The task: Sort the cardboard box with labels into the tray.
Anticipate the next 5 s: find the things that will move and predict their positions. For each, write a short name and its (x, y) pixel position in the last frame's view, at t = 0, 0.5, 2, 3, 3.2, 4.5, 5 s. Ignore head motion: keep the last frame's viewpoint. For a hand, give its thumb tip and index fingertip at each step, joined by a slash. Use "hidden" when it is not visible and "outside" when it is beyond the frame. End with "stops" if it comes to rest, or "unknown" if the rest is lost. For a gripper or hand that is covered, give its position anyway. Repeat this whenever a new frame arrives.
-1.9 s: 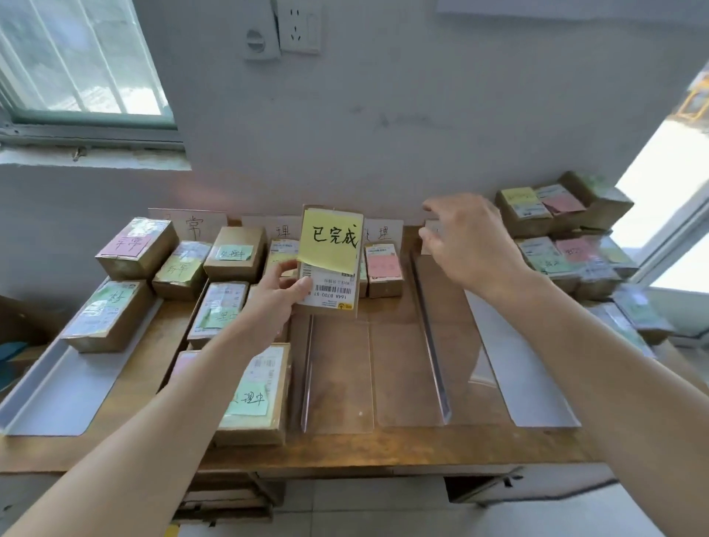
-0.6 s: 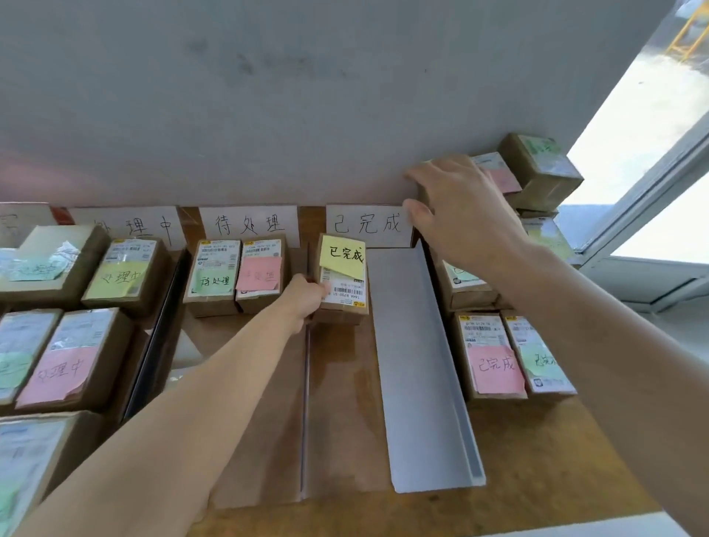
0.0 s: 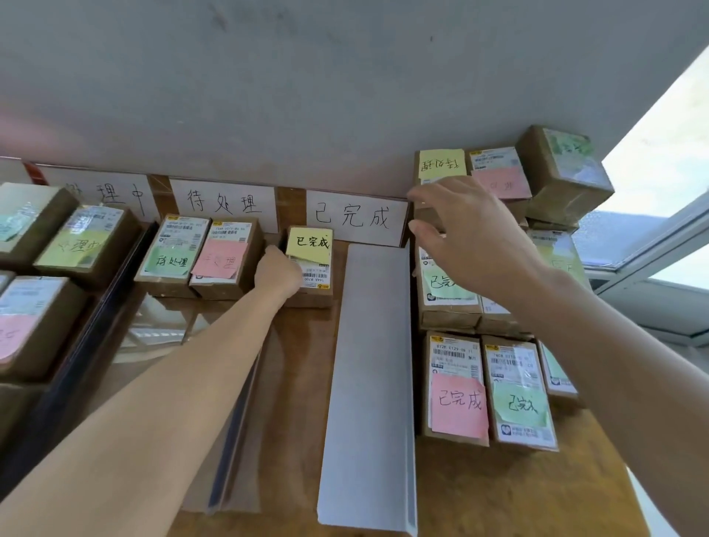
box with green 已完成 note: (446, 288) (446, 288) (450, 275) (448, 263) (419, 265) (323, 324) (253, 293)
box with upside-down pink 已完成 note: (498, 313) (498, 313) (522, 286) (535, 277) (516, 281) (410, 318) (365, 269)
left hand: (290, 262)/(280, 255) (398, 210)/(398, 155) (470, 295)/(441, 288) (451, 300)/(417, 274) (413, 310)/(381, 280) (320, 371)/(283, 327) (241, 337)/(219, 297)
right hand: (414, 212)/(408, 187) (482, 237)/(489, 197) (525, 304)/(538, 321) (531, 325)/(532, 303) (510, 320)/(517, 300) (418, 344)/(419, 329) (359, 287)/(373, 281)

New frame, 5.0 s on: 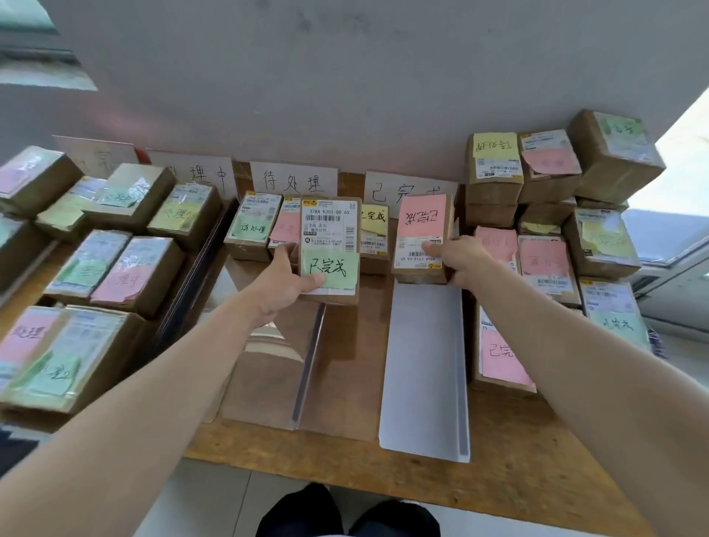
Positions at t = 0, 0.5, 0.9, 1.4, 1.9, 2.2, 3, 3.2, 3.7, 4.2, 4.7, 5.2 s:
box with green 已完成 note: (329, 249) (326, 257) (361, 302) (358, 305) (365, 302) stops
box with upside-down pink 已完成 note: (422, 236) (406, 241) stops
box with pink 已完成 note: (502, 354) (502, 354) (502, 354) (502, 354) (502, 354) (502, 354) (504, 343) (506, 352) (497, 323) (358, 296) (325, 291) (340, 303)
box with green 已完成 note: (562, 354) (562, 354) (562, 354) (562, 354) (562, 354) (562, 354) (563, 354) (570, 360) (575, 335) (461, 308) (411, 313) (410, 312)
left hand: (324, 280)/(303, 249) (317, 284)/(300, 257) (353, 321)/(333, 298) (327, 305)/(323, 293) (499, 233)/(506, 203) (552, 292)/(557, 261) (513, 373)/(487, 345) (520, 376)/(495, 353) (502, 351)/(463, 307) (350, 338)/(325, 293) (320, 328)/(296, 292) (326, 340)/(305, 300)
right hand: (419, 248)/(430, 246) (429, 253)/(430, 249) (441, 241)/(434, 231) (453, 256)/(448, 248) (571, 234)/(593, 202) (638, 318)/(657, 286) (571, 370)/(572, 373) (571, 372)/(568, 374) (568, 361)/(566, 351) (459, 348)/(461, 327) (413, 335)/(419, 330) (433, 298)/(439, 279)

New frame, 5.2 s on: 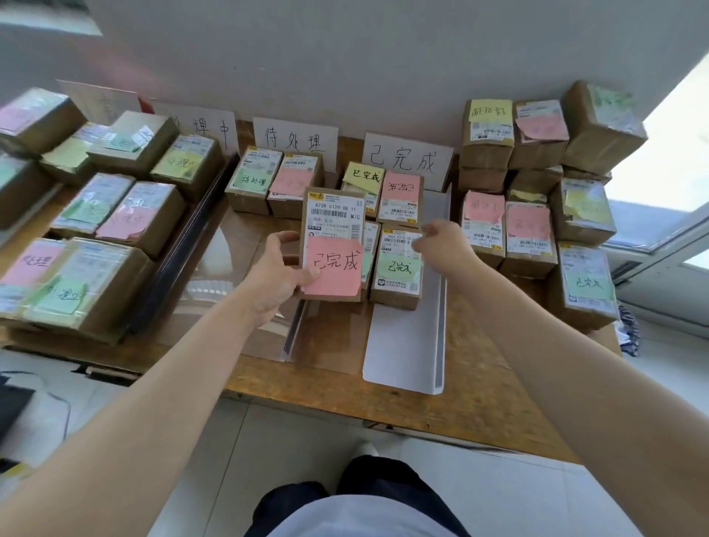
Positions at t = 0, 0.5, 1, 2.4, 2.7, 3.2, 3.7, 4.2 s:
box with pink 已完成 note: (333, 244) (335, 340) (325, 330) stops
box with green 已完成 note: (585, 283) (585, 283) (585, 283) (587, 280) (586, 285) (635, 260) (622, 243) (606, 240)
box with pink 待处理 note: (483, 225) (483, 225) (483, 225) (483, 225) (483, 225) (483, 225) (492, 228) (499, 222)
left hand: (319, 273)/(301, 237) (316, 360)/(307, 331) (356, 309)/(359, 273) (583, 283)/(580, 259) (558, 272)/(555, 251) (499, 246)/(474, 227) (512, 251)/(466, 236) (505, 242)/(486, 236)
right hand: (420, 242)/(427, 228) (416, 297)/(421, 276) (461, 321)/(501, 277) (577, 296)/(588, 292) (570, 291)/(578, 292) (630, 284)/(627, 278) (616, 268)/(622, 259) (608, 264)/(604, 256)

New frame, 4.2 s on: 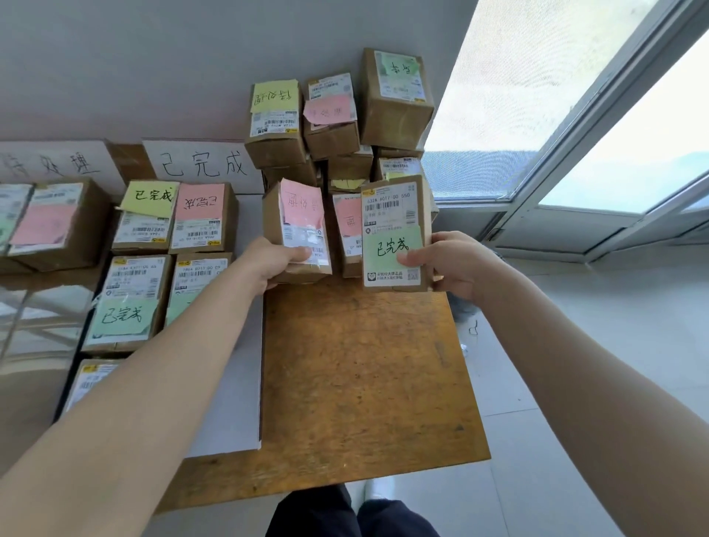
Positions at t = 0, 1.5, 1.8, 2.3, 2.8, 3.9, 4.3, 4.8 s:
box with green 已完成 note: (395, 234) (181, 427) (182, 413) stops
box with pink 待处理 note: (299, 229) outside outside outside outside outside stops
left hand: (311, 250)/(297, 245) outside outside outside outside outside outside (232, 54)/outside
right hand: (397, 262)/(399, 250) (175, 470)/(201, 451) (190, 433)/(206, 408) outside outside outside outside (417, 88)/outside

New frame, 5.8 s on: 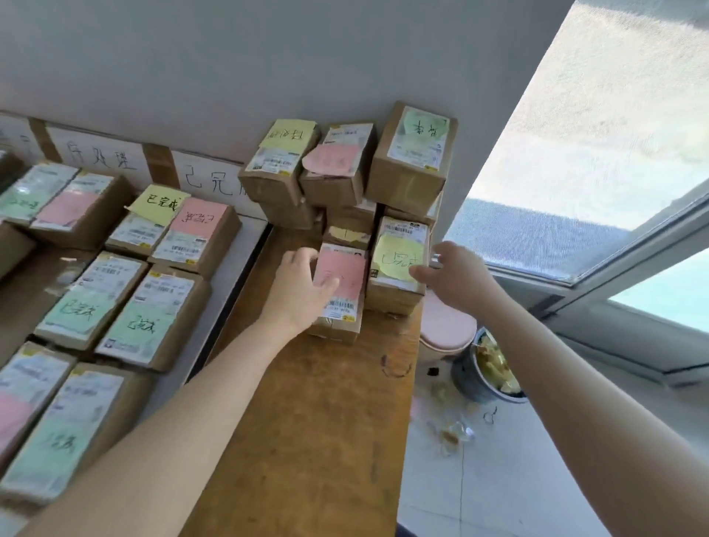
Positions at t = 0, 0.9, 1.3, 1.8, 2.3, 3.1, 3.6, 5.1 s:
box with pink 待处理 note: (338, 289) (333, 303) (304, 299) (175, 288) outside outside outside outside
larger box with yellow 已完成 note: (399, 262) (393, 277) (381, 280) (305, 267) (149, 243) (78, 282) (124, 236) (136, 196)
left hand: (339, 273)/(321, 248) (346, 324)/(326, 301) (305, 339)/(286, 291) (145, 360)/(141, 277) outside outside outside outside
right hand: (412, 264)/(428, 251) (386, 309)/(410, 282) (366, 340)/(397, 296) (245, 370)/(285, 280) (65, 367)/(136, 256) outside/(49, 314) (19, 277)/(107, 261) outside

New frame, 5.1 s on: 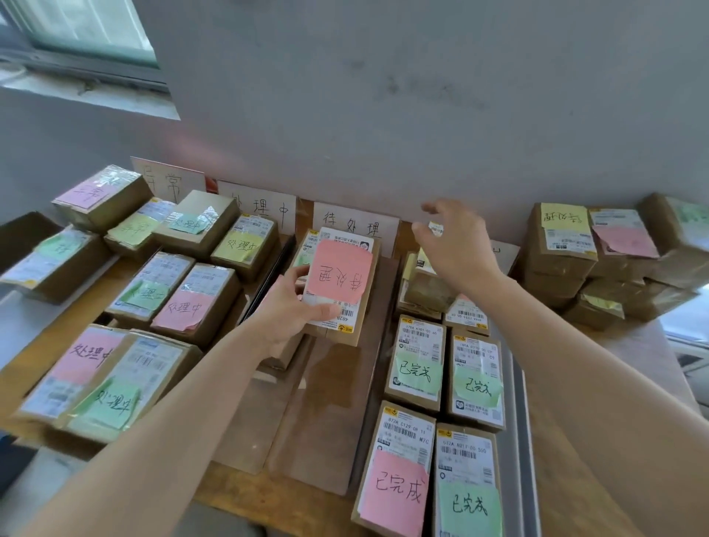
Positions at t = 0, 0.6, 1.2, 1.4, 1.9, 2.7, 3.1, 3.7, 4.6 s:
box with pink 待处理 note: (338, 285) (307, 322) (338, 335) stops
box with curled pink 待处理 note: (623, 241) (623, 241) (623, 241) (623, 241) (623, 241) (623, 241) (623, 241) (619, 241) (634, 228)
left hand: (345, 313)/(319, 270) (304, 348)/(290, 314) (341, 348)/(320, 328) (323, 337)/(317, 311) (447, 259)/(449, 212) (697, 243)/(684, 197) (627, 253)/(594, 225) (578, 244)/(539, 243) (595, 257)/(558, 244)
right hand: (420, 218)/(423, 198) (354, 240)/(361, 220) (424, 258)/(418, 243) (427, 260)/(420, 243) (532, 261)/(538, 216) outside (703, 258)/(705, 237) (642, 248)/(642, 257) (676, 249)/(672, 245)

